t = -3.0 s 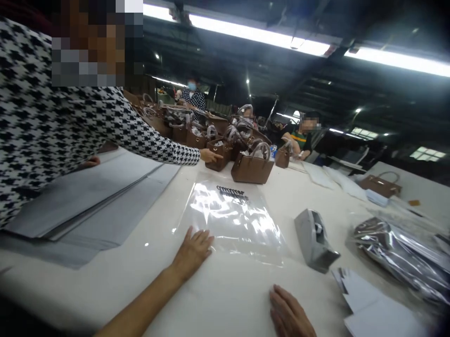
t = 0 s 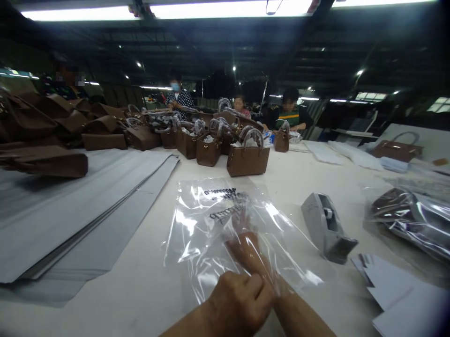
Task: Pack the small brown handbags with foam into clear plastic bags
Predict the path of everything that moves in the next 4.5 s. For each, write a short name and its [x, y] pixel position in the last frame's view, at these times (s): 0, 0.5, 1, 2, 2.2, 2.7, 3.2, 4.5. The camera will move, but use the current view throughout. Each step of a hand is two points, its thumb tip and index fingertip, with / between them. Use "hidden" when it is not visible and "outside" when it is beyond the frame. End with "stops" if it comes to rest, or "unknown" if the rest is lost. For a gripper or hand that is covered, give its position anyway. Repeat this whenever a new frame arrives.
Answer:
clear plastic bag with black print: [232, 243] [237, 264] [240, 260] [236, 245] [236, 242] [234, 241] [232, 239] [239, 234]
left hand: [264, 292]/[269, 292] [228, 261]/[226, 235] [222, 238]/[222, 242] [210, 216]/[212, 213] [224, 226]/[224, 220] [226, 249]/[225, 255] [240, 281]/[238, 250] [263, 278]/[271, 270]

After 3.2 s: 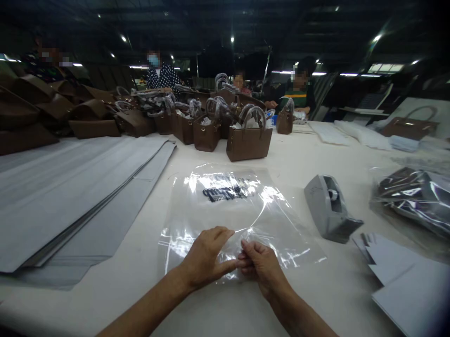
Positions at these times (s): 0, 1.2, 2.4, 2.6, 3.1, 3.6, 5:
clear plastic bag with black print: [232, 225] [239, 220] [240, 212] [241, 211] [236, 216] [234, 219] [222, 217]
white and tan cardboard insert: [415, 295] [415, 295] outside outside [373, 311] [275, 290] [209, 175]
left hand: [241, 265]/[238, 235] [265, 264]/[273, 255] [252, 236]/[258, 231] [251, 236]/[259, 231] [246, 229]/[249, 225] [241, 228]/[242, 227] [222, 211]/[224, 212]

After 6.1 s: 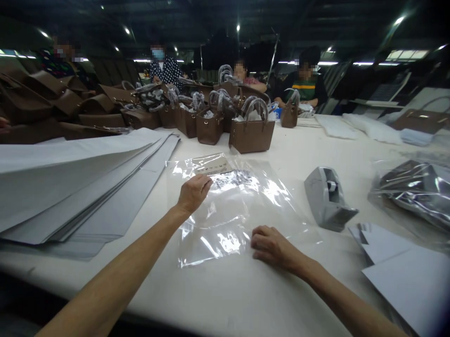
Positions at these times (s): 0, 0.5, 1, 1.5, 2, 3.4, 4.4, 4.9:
clear plastic bag with black print: [232, 208] [232, 202] [235, 199] [234, 206] [230, 201] [236, 201] [237, 205] [236, 205]
white and tan cardboard insert: [411, 290] [411, 290] [411, 290] [411, 290] [411, 290] [411, 290] [411, 290] outside
left hand: [212, 182]/[212, 182] [247, 236]/[245, 241] [241, 221]/[229, 224] [242, 205]/[241, 208] [246, 196]/[242, 196] [249, 201]/[245, 198] [246, 202]/[243, 197] [241, 203]/[239, 196]
right hand: [255, 251]/[255, 247] [254, 234]/[257, 236] [265, 244]/[259, 243] [230, 233]/[236, 213] [268, 255]/[266, 239] [394, 333]/[411, 304] outside/[411, 305] outside/[412, 308]

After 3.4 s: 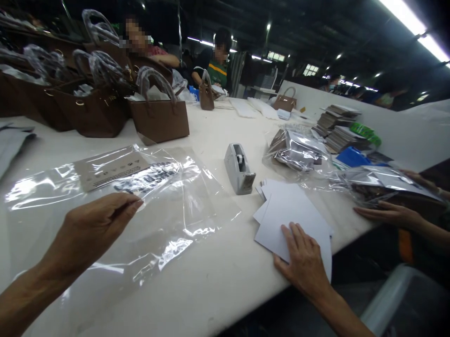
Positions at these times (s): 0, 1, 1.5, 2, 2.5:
clear plastic bag with black print: [120, 215] [128, 218] [133, 217] [133, 218] [129, 216]
right hand: [280, 252]/[284, 228] [280, 256]/[284, 230] [280, 255]/[284, 231] [283, 257]/[284, 231] [297, 229]/[293, 220]

